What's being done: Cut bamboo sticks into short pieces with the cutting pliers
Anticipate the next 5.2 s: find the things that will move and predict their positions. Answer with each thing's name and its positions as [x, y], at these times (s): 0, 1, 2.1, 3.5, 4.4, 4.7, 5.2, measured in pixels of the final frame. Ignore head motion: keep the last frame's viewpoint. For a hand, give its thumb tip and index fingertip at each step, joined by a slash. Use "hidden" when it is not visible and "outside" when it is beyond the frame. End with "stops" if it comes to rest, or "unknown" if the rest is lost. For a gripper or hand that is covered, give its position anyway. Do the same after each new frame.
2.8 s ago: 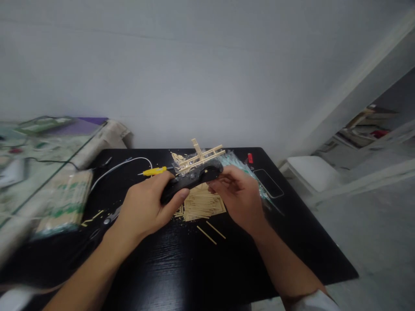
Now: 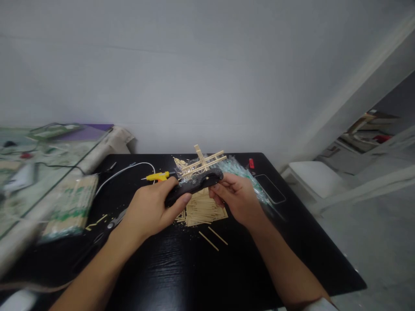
black cutting pliers: [193, 184] [175, 190] [167, 207] [138, 148] [135, 149] [133, 147] [140, 147]
short bamboo stick: [217, 181] [206, 188] [197, 195] [202, 187] hidden hidden hidden
left hand: [188, 194]/[178, 194] [181, 192]/[168, 204] [165, 218]/[155, 209] [160, 171]/[165, 163] [154, 175]/[151, 183] [149, 174]/[147, 182] [149, 174]/[148, 179]
right hand: [209, 183]/[212, 192] [210, 190]/[206, 192] [196, 199]/[197, 198] [206, 190]/[203, 192] [206, 235]/[205, 236] [211, 239]/[211, 225] [217, 239]/[214, 240]

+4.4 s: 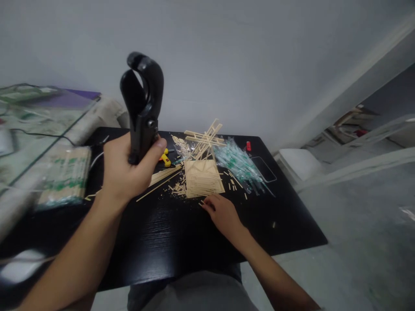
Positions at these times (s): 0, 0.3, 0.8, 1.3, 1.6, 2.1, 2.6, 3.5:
black cutting pliers: [143, 112] [140, 110] [148, 110] [149, 112] [153, 113] [157, 117] [165, 159] [146, 193]
left hand: [163, 143]/[159, 152] [158, 141]/[154, 151] [159, 141]/[156, 148] [160, 142]/[157, 148] [162, 143]/[158, 148] [162, 144]/[161, 151] [166, 170]/[159, 175] [142, 202]/[136, 203]
right hand: [204, 206]/[204, 207] [209, 209]/[209, 198] [213, 209]/[211, 211] [213, 182]/[210, 183] [209, 181]/[207, 182] [208, 179]/[206, 179] [211, 191]/[210, 193] [244, 176]/[242, 176]

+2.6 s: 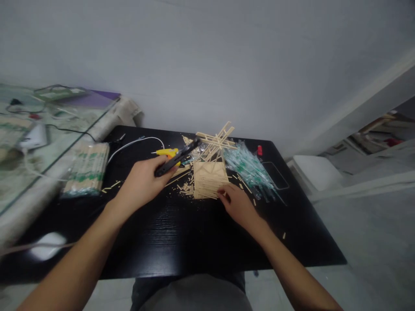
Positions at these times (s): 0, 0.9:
black cutting pliers: [176, 159] [156, 190]
left hand: [177, 170]/[169, 174] [152, 198]/[146, 199]
right hand: [219, 193]/[217, 196] [255, 182]/[253, 182]

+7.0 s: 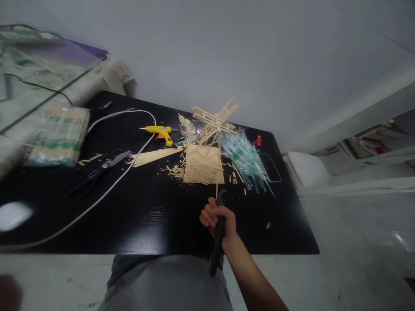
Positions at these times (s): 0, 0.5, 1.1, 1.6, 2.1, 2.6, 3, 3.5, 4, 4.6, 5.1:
black cutting pliers: [219, 229] [219, 229] [206, 229] [205, 213] [195, 199] [189, 185] [195, 169] [202, 172] [205, 182] [192, 194] [195, 197]
longer bamboo stick: [217, 194] [216, 193] [217, 193] [235, 183] [208, 209] [180, 254] hidden hidden hidden hidden hidden
right hand: [213, 212]/[218, 213] [213, 212]/[218, 213] [206, 207]/[211, 211] [224, 200]/[210, 199] [215, 195]/[209, 195] [209, 186]/[197, 192] [231, 189]/[212, 189] [231, 212]/[202, 215] [227, 201]/[208, 222] [235, 222]/[218, 243] [223, 215]/[215, 244]

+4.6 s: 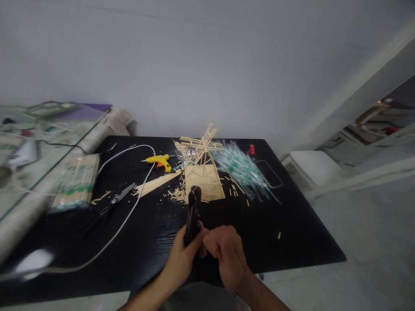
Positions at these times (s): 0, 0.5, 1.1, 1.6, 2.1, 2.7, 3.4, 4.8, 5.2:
black cutting pliers: [193, 215] [196, 217] [171, 204] [166, 206] [173, 199] [177, 147] [191, 158] [195, 161] [196, 160]
longer bamboo stick: hidden hidden [195, 228] [191, 232] [192, 217] [202, 155] [214, 154] stops
left hand: [208, 229]/[205, 230] [211, 235]/[209, 240] [188, 212]/[188, 213] [182, 218]/[183, 219] [190, 213]/[191, 217] [179, 161]/[176, 150] [190, 171]/[179, 164] [195, 172]/[181, 170] [193, 172]/[182, 171]
right hand: [229, 235]/[221, 261] [220, 231]/[220, 263] [195, 293]/[203, 300] [190, 245]/[192, 240] [196, 224]/[194, 230] [206, 161]/[198, 154] [214, 159]/[208, 155] [215, 157]/[211, 163] [214, 158]/[211, 165]

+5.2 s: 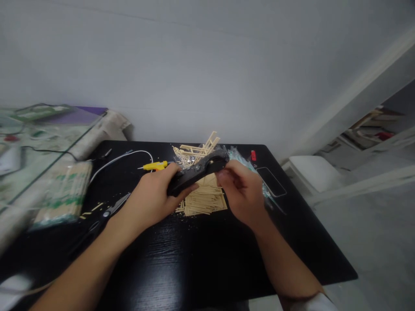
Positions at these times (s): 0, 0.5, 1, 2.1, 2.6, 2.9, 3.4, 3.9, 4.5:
black cutting pliers: [198, 171] [197, 173] [197, 172] [196, 175] [196, 178] [196, 180] [195, 178] [194, 174] [194, 174]
longer bamboo stick: [217, 168] [218, 170] [220, 171] [222, 179] [223, 185] [229, 198] [228, 200] [219, 175] [219, 173]
left hand: [194, 185]/[181, 183] [190, 183]/[180, 181] [197, 191]/[184, 174] [193, 185]/[181, 182] [187, 185]/[181, 178] [184, 188]/[183, 178] [179, 185]/[180, 180] [180, 183]/[177, 177] [181, 184]/[180, 175]
right hand: [218, 171]/[215, 178] [217, 172]/[216, 179] [220, 171]/[220, 185] [216, 172]/[212, 183] [218, 178]/[212, 188] [219, 182]/[214, 193] [216, 179]/[213, 191] [213, 176]/[215, 182] [214, 173]/[215, 188]

